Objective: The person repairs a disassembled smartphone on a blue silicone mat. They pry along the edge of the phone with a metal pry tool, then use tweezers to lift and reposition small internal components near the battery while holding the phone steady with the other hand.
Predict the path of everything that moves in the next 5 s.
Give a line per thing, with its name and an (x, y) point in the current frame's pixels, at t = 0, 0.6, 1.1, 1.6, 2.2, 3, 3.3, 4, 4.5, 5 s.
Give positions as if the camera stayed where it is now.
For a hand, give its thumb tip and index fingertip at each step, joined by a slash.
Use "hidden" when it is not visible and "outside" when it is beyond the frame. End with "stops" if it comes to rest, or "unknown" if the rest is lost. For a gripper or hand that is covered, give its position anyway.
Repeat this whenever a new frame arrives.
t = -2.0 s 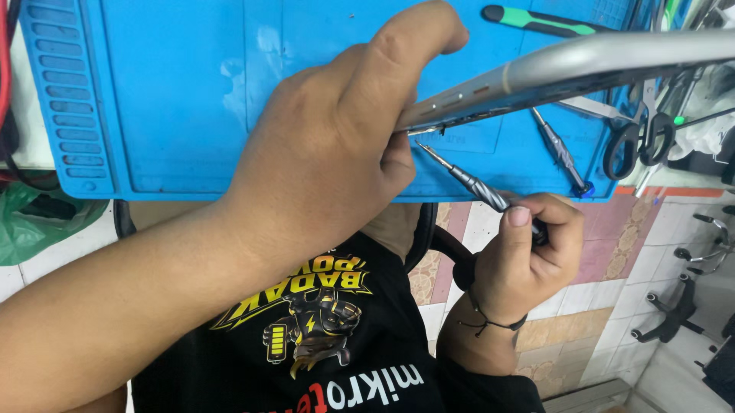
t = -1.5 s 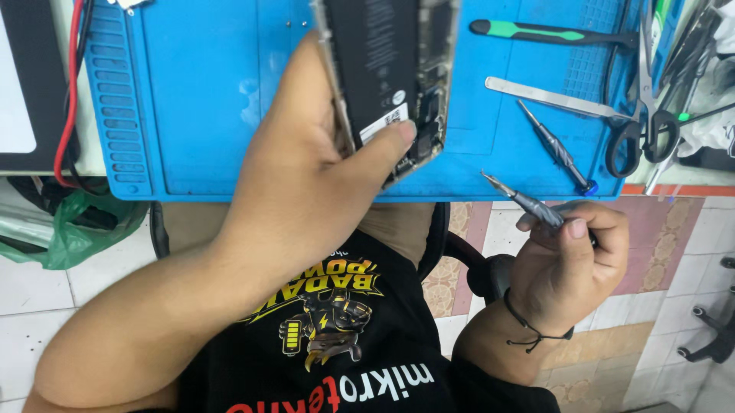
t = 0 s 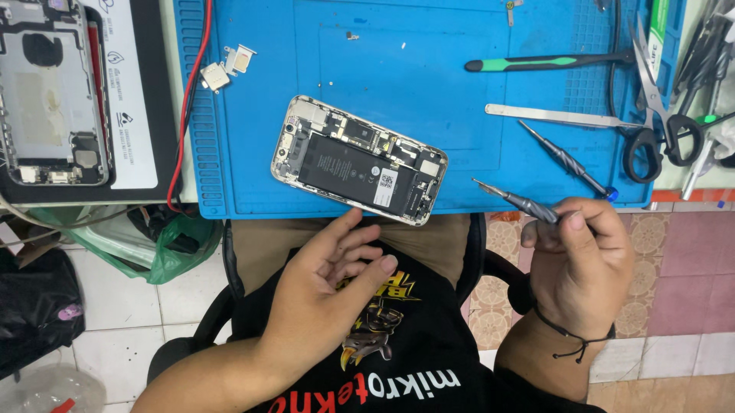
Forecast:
opened smartphone with exposed battery: (359, 159) (359, 159) (359, 159) (359, 159) (359, 159) (392, 111) (371, 65) (470, 52) (506, 57) (508, 62)
gray precision screwdriver with black cap: (532, 208) (543, 230) (536, 239) (531, 245) (517, 182) (485, 181) (543, 172) (558, 172) (528, 129) (576, 141)
left hand: (387, 267)/(364, 209) (452, 257)/(399, 108) (455, 251)/(423, 161) (446, 294)/(401, 173) (387, 214)/(312, 109) (409, 139)/(351, 85) (391, 94)/(347, 42) (443, 115)/(431, 42) (466, 123)/(450, 31) (450, 131)/(459, 25)
right hand: (580, 218)/(562, 219) (602, 225)/(578, 226) (584, 237)/(568, 236) (593, 241)/(563, 236) (566, 183)/(534, 192) (532, 178)/(500, 186) (593, 171)/(555, 187) (624, 208)/(625, 176) (566, 142)/(570, 119) (600, 157)/(631, 144)

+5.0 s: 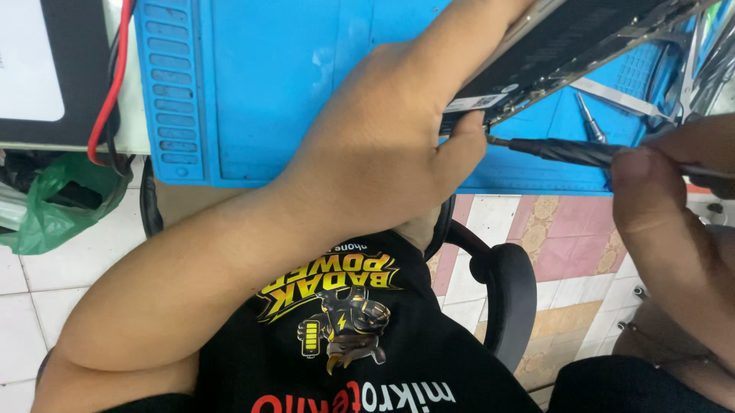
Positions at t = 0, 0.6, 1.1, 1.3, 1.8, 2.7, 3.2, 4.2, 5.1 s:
opened smartphone with exposed battery: (557, 48) (551, 68) (577, 75) (589, 68) (579, 69) (618, 79) (618, 85) (621, 85) (624, 84)
gray precision screwdriver with black cap: (580, 153) (576, 165) (575, 183) (579, 189) (564, 184) (555, 179) stops
left hand: (463, 127)/outside (426, 152)/(476, 27) (426, 145)/(526, 56) (434, 143)/(510, 38) (440, 166)/(502, 60) (434, 141)/(494, 104) (450, 143)/(511, 100) (470, 141)/(528, 88) (472, 141)/(534, 82)
right hand: (609, 180)/(632, 165) (618, 182)/(652, 173) (614, 197)/(642, 193) (623, 205)/(643, 201) (601, 197)/(631, 201) (593, 196)/(616, 194) (590, 194)/(610, 195) (591, 200)/(614, 196) (592, 202)/(614, 193)

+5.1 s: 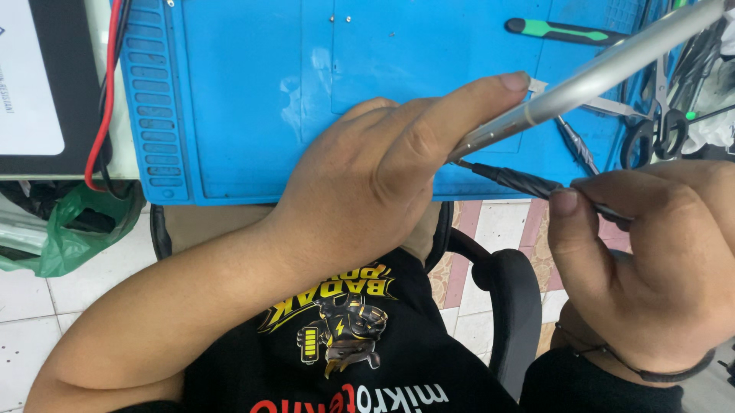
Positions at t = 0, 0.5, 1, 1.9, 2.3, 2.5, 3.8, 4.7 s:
opened smartphone with exposed battery: (559, 98) (555, 98) (534, 91) (544, 100) (544, 100) (544, 100) (503, 94) (341, 129)
gray precision screwdriver with black cap: (534, 186) (531, 186) (525, 192) (518, 194) (515, 193) (515, 193) (564, 187) (564, 189)
left hand: (445, 154)/(478, 100) (442, 152)/(481, 98) (431, 141)/(472, 95) (435, 150)/(472, 106) (429, 153)/(465, 113) (431, 152)/(471, 107) (470, 196)/(454, 70) (371, 198)/(329, 135)
right hand: (574, 206)/(593, 197) (571, 209)/(590, 201) (566, 220)/(590, 210) (556, 217)/(574, 212) (556, 219)/(571, 213) (555, 218)/(571, 212) (607, 206)/(623, 194) (601, 208)/(599, 213)

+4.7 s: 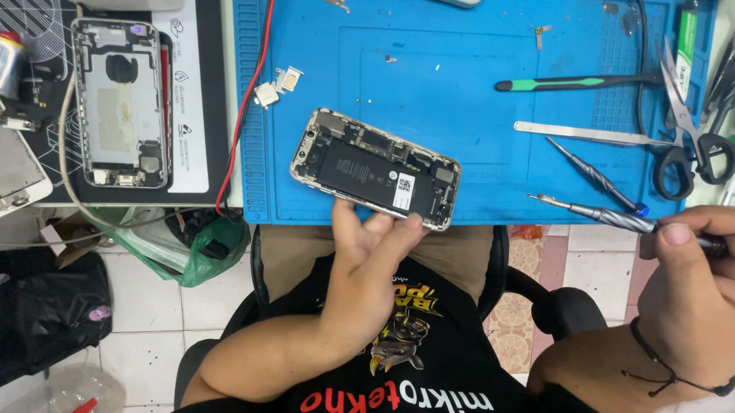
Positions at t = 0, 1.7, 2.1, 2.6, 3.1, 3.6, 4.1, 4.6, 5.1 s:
gray precision screwdriver with black cap: (622, 220) hidden hidden hidden hidden (526, 239) (504, 254) (517, 246) (464, 205)

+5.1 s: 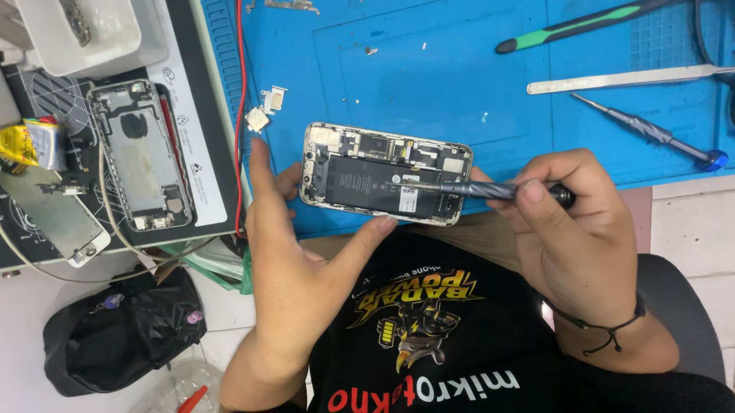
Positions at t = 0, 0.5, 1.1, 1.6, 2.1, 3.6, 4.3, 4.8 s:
opened smartphone with exposed battery: (386, 173) (378, 153) (483, 58) (516, 62) (577, 62) (602, 35) stops
gray precision screwdriver with black cap: (488, 190) (506, 171) outside (603, 142) (616, 158) (614, 136) (601, 129) (598, 129)
left hand: (383, 224)/(252, 141) (399, 170)/(351, 133) (492, 100)/(468, 16) (477, 150)/(476, 37) (452, 158)/(477, 59) (472, 133)/(498, 47) stops
right hand: (535, 189)/(529, 183) (555, 182)/(542, 183) outside (656, 170)/(662, 132) (661, 180)/(684, 149) (642, 146)/(678, 132) (618, 128)/(664, 120) (614, 130)/(656, 127)

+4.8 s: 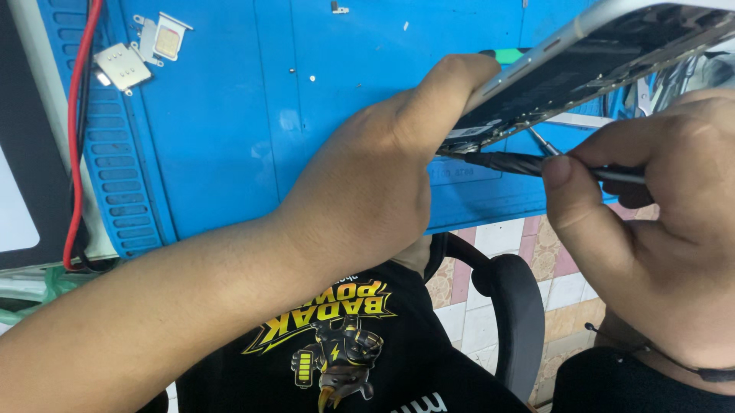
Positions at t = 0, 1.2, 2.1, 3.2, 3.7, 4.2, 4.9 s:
opened smartphone with exposed battery: (565, 78) (562, 81) (569, 93) (577, 92) (565, 93) (406, 72) (251, 134)
gray precision screwdriver with black cap: (529, 164) (538, 202) (519, 183) (518, 185) (542, 192) (548, 205) (530, 136)
left hand: (423, 153)/(489, 69) (433, 175)/(478, 79) (461, 193)/(487, 89) (425, 164)/(481, 91) (423, 166)/(480, 88) (416, 141)/(393, 52) (294, 189)/(250, 144)
right hand: (546, 168)/(573, 171) (587, 238)/(593, 209) (564, 202)/(578, 199) (564, 206)/(576, 204) (576, 210)/(588, 210) (588, 225)/(587, 225) (567, 165)/(568, 161)

